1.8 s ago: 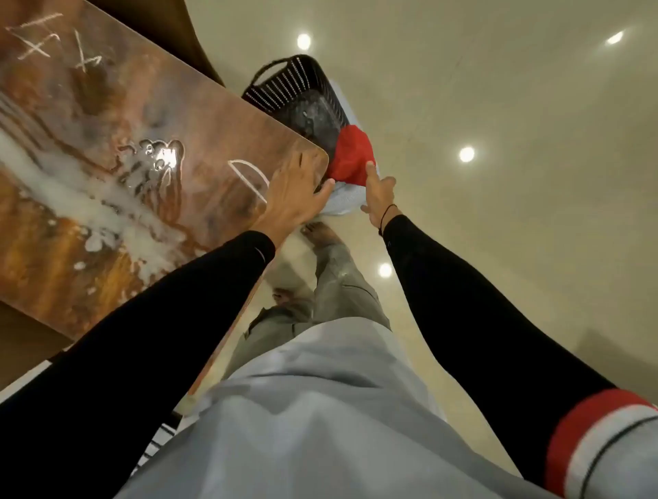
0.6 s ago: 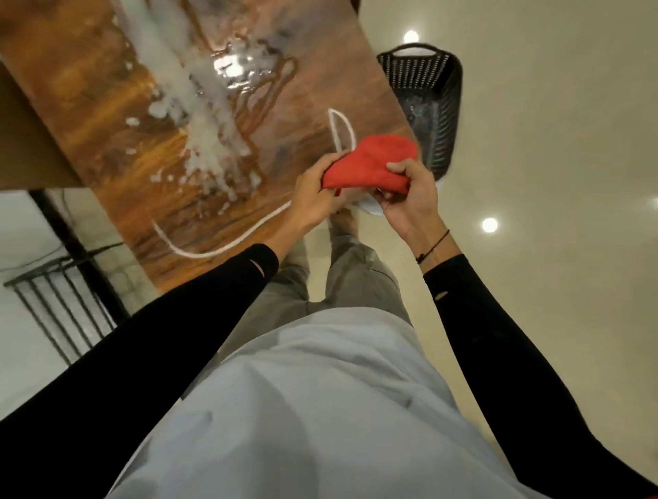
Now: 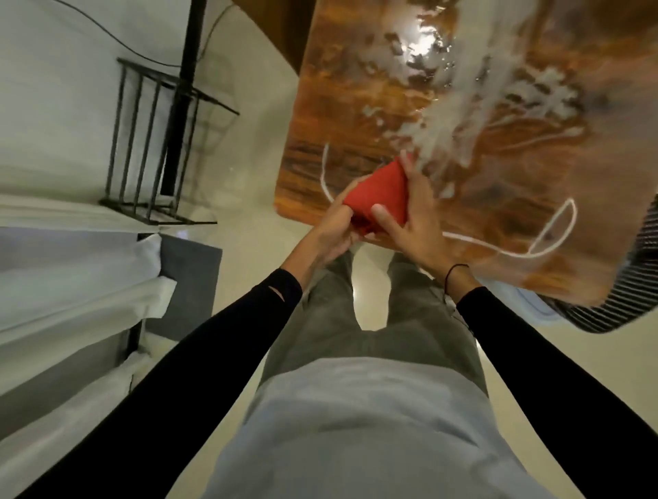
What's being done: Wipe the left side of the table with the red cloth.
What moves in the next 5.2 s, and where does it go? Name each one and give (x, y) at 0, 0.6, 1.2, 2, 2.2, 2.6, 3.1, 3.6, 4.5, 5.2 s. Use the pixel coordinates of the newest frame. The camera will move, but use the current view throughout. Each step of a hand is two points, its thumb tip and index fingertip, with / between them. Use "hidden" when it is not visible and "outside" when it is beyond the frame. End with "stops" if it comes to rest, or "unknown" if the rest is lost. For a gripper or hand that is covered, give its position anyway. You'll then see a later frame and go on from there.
red cloth: (378, 196) (296, 144) (305, 129) (314, 128) (319, 202) (348, 131) (381, 154) (368, 186) (474, 211) (479, 191)
left hand: (366, 197)/(377, 183) (278, 158)/(283, 130) (252, 177)/(294, 187) (241, 162)/(284, 170) (243, 160)/(286, 172) (277, 163)/(290, 179) (288, 158)/(286, 182) (291, 159)/(283, 172) (349, 155)/(325, 121) (349, 154)/(325, 120)
right hand: (374, 201)/(408, 154) (301, 144)/(311, 107) (283, 155)/(266, 129) (289, 139)/(285, 105) (301, 225)/(282, 199) (324, 141)/(324, 107) (357, 167)/(350, 133) (344, 191)/(357, 159) (453, 203)/(484, 182) (451, 184)/(478, 156)

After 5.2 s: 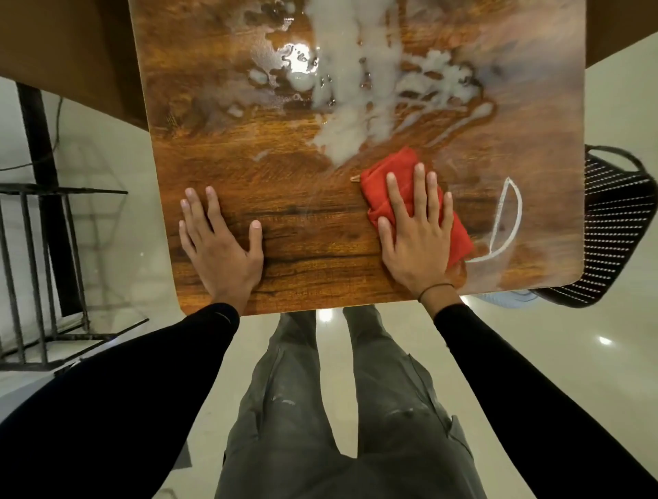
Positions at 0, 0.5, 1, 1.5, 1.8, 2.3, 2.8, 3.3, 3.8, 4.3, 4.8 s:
red cloth: (413, 208) (396, 227) (374, 239) (377, 191) (404, 236) (449, 238) (346, 184) (399, 230) (504, 202) (497, 175) (462, 207)
left hand: (249, 217)/(201, 188) (250, 216)/(202, 188) (251, 217)/(204, 189) (250, 217)/(203, 188) (251, 217)/(203, 188) (248, 217)/(202, 188) (243, 217)/(205, 191) (340, 215)/(322, 188) (362, 211)/(332, 178) stops
right hand: (380, 211)/(396, 169) (368, 249)/(359, 207) (349, 266)/(329, 229) (343, 208)/(343, 161) (374, 257)/(367, 215) (426, 220)/(466, 198) (319, 195)/(313, 152) (366, 250)/(362, 207) (475, 193)/(502, 156) (469, 169)/(496, 129) (430, 212)/(448, 169)

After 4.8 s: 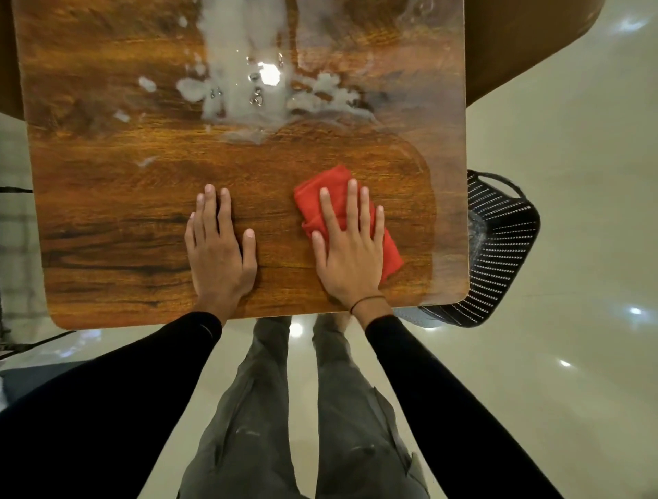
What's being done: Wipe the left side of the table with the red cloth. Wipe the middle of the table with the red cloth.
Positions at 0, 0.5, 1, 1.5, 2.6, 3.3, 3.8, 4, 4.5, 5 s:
red cloth: (347, 224) (430, 265) (435, 176) (438, 235) (516, 68) (515, 110) (473, 31) (449, 76) (404, 123) (422, 95)
left hand: (246, 224)/(216, 188) (285, 229)/(262, 189) (368, 232)/(357, 184) (367, 230)/(354, 182) (360, 223)/(333, 196) (423, 228)/(403, 224) (423, 191)/(401, 199) (408, 201)/(384, 212) (397, 207)/(368, 222) (394, 201)/(367, 219)
right hand: (315, 227)/(333, 187) (407, 245)/(448, 228) (407, 187)/(416, 144) (423, 251)/(432, 211) (526, 50)/(511, 40) (532, 76)/(498, 73) (465, 6)/(442, 15) (453, 69)/(409, 74) (419, 137)/(388, 157) (448, 106)/(421, 131)

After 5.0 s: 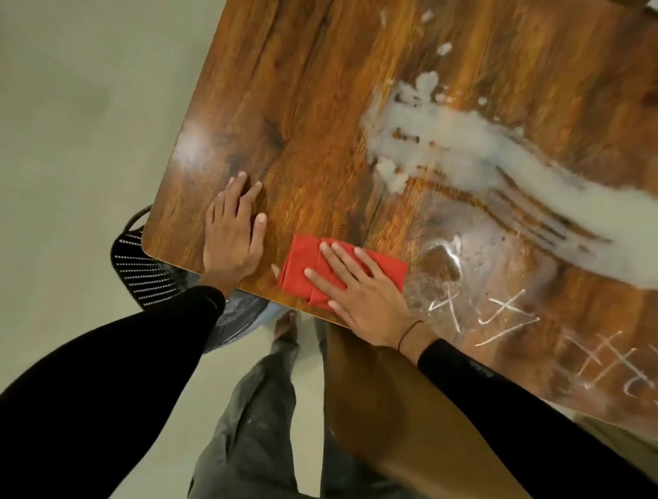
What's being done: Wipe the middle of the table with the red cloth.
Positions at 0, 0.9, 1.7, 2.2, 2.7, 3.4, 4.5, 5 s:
red cloth: (341, 275) (346, 298) (387, 297) (402, 188) (361, 113) (389, 142) (419, 140) (439, 31)
left hand: (259, 210)/(254, 181) (259, 210)/(253, 182) (313, 168)/(308, 147) (313, 160)/(305, 137) (323, 162)/(300, 130) (350, 134)/(335, 110) (347, 141)/(328, 105) (347, 142)/(328, 107)
right hand: (324, 297)/(310, 259) (331, 319)/(314, 285) (366, 320)/(361, 276) (382, 190)/(400, 149) (338, 115)/(353, 71) (364, 148)/(381, 104) (396, 138)/(419, 99) (420, 18)/outside

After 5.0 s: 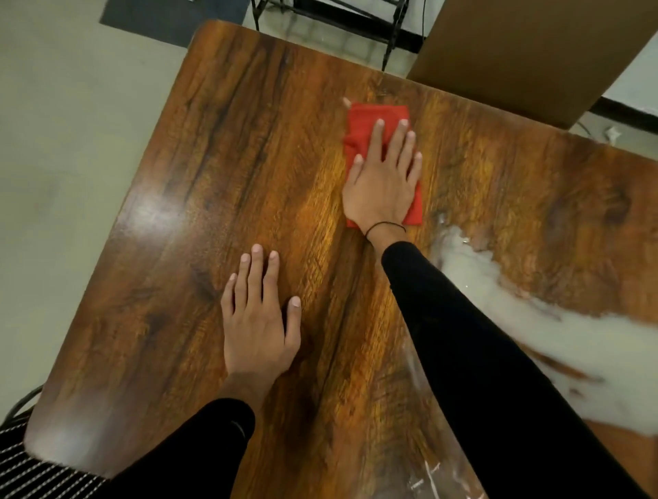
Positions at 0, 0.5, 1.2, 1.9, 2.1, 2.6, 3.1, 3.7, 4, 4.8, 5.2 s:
red cloth: (382, 165) (347, 216) (400, 365) (446, 348) (486, 400) (472, 307) (432, 345) (486, 326) (456, 268) (464, 310) (441, 397)
left hand: (290, 292)/(265, 252) (290, 291)/(265, 251) (295, 294)/(284, 253) (296, 297)/(284, 255) (297, 297)/(286, 255) (336, 313)/(327, 273) (373, 311)/(363, 271) (375, 311)/(363, 270) (384, 315)/(373, 272) (395, 326)/(388, 278) (383, 318)/(385, 279)
right hand: (361, 155)/(388, 119) (316, 218)/(326, 171) (379, 363)/(408, 323) (428, 342)/(439, 300) (468, 389)/(497, 354) (449, 301)/(477, 264) (404, 353)/(416, 306) (458, 317)/(493, 281) (429, 266)/(449, 221) (441, 302)/(464, 262) (412, 407)/(422, 358)

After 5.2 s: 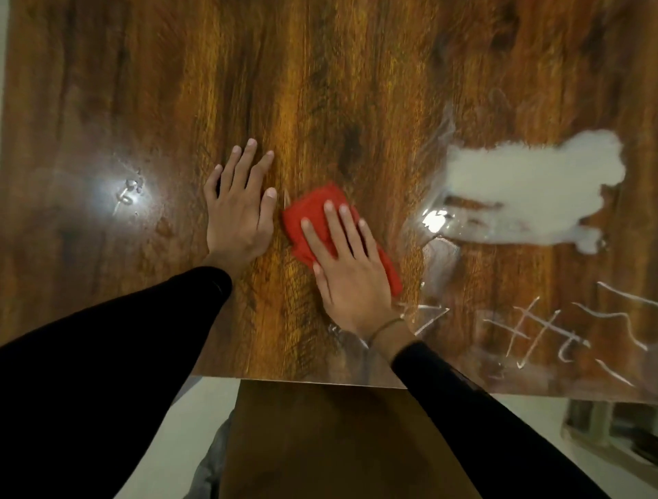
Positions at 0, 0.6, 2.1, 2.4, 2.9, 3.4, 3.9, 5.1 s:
red cloth: (339, 245) (325, 346) (427, 264) (450, 323) (496, 233) (439, 199) (511, 171) (455, 255)
left hand: (269, 182)/(266, 147) (268, 187)/(266, 155) (370, 210)/(352, 174) (374, 219)/(372, 174) (388, 217)/(367, 174) (393, 188)/(365, 154) (401, 200)/(366, 154) (395, 199)/(367, 153)
right hand: (315, 259)/(313, 212) (312, 376)/(276, 351) (405, 262)/(422, 222) (429, 308)/(462, 280) (479, 222)/(510, 190) (413, 212)/(414, 167) (493, 159)/(528, 127) (424, 254)/(442, 209)

